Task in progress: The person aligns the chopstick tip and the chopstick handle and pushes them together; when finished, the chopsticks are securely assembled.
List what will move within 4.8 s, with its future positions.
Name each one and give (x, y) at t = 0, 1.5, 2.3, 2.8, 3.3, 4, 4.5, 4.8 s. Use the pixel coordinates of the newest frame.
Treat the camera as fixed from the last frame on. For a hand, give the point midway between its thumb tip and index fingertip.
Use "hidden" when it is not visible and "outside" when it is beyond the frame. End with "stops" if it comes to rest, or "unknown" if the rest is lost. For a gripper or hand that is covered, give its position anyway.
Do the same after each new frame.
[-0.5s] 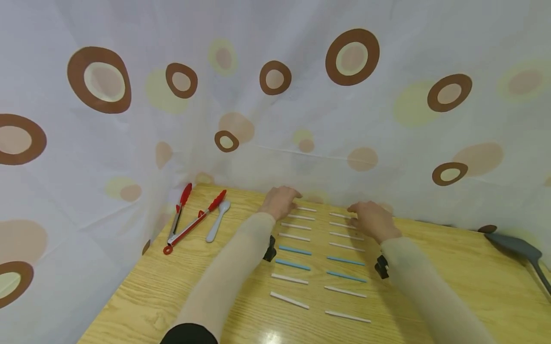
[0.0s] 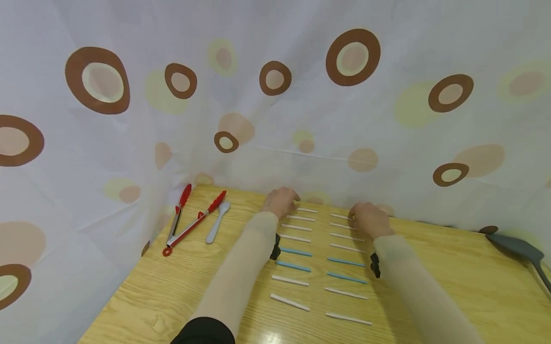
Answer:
white chopstick handle: (306, 209) (308, 200) (314, 192) (315, 201) (318, 209) stops
left hand: (303, 202) (304, 200) (308, 195) (314, 201) (315, 210) (315, 210) (319, 211) (320, 210)

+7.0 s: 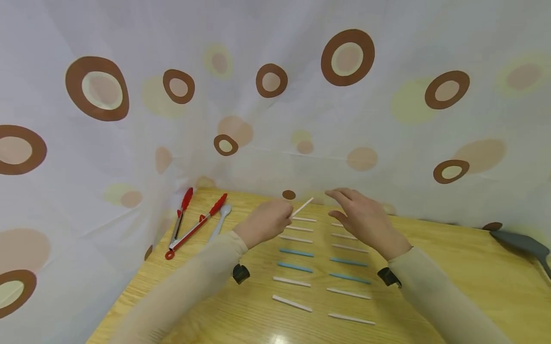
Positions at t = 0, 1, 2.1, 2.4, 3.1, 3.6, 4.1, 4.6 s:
white chopstick tip: (303, 206) (242, 222) stops
left hand: (295, 220) (245, 229) (244, 229) (245, 228) (280, 214) (303, 211) (306, 218) (306, 215)
right hand: (332, 204) (347, 218) (348, 223) (348, 223) (349, 217) (342, 219) stops

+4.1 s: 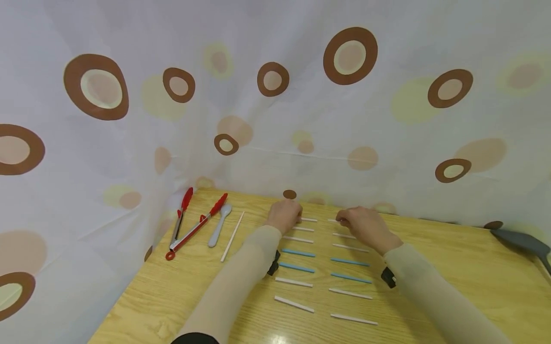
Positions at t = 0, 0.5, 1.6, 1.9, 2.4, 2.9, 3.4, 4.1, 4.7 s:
white chopstick handle: (307, 219) (308, 218) (317, 217) (318, 217) (317, 216) (317, 216) (318, 218) stops
left hand: (306, 217) (307, 215) (316, 217) (318, 217) (317, 217) (317, 217) (315, 219) stops

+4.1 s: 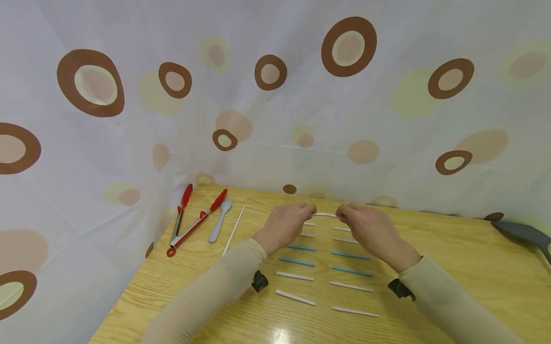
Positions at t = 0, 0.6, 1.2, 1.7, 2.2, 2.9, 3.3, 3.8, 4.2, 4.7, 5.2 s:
white chopstick handle: (319, 214) (319, 217) (319, 216) (321, 216) hidden hidden (255, 238) (239, 244) stops
white chopstick tip: (332, 216) (330, 218) (329, 218) (331, 217) (318, 210) (300, 201) (271, 203) (252, 212) (250, 213) stops
left hand: (318, 215) (318, 217) (315, 216) (315, 215) (326, 221) (296, 215) (270, 213) (254, 218) stops
right hand: (343, 217) (341, 218) (340, 219) (342, 219) (339, 220) (338, 211) (344, 215) (349, 224) stops

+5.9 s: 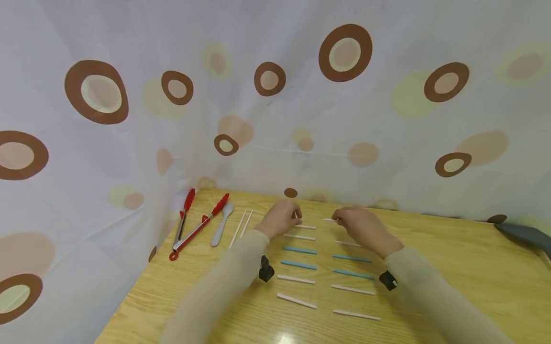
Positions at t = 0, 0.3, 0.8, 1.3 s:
white chopstick handle: (303, 226) (307, 227) (306, 220) (316, 215)

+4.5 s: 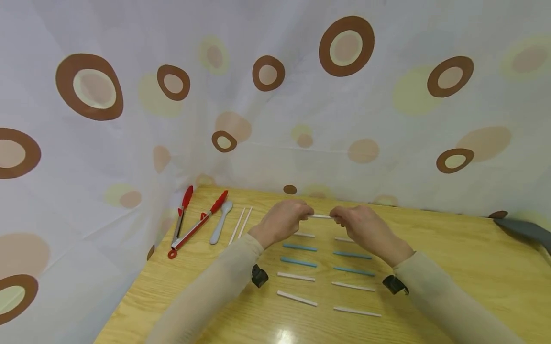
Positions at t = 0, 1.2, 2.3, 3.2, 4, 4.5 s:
white chopstick handle: (316, 216) hidden (250, 243) stops
white chopstick tip: (326, 217) hidden (262, 213) (257, 216) stops
left hand: (313, 214) (317, 223) (264, 223) (261, 224) (261, 225) (280, 219)
right hand: (338, 217) (329, 220) (347, 233) (349, 237) (351, 239) (350, 233)

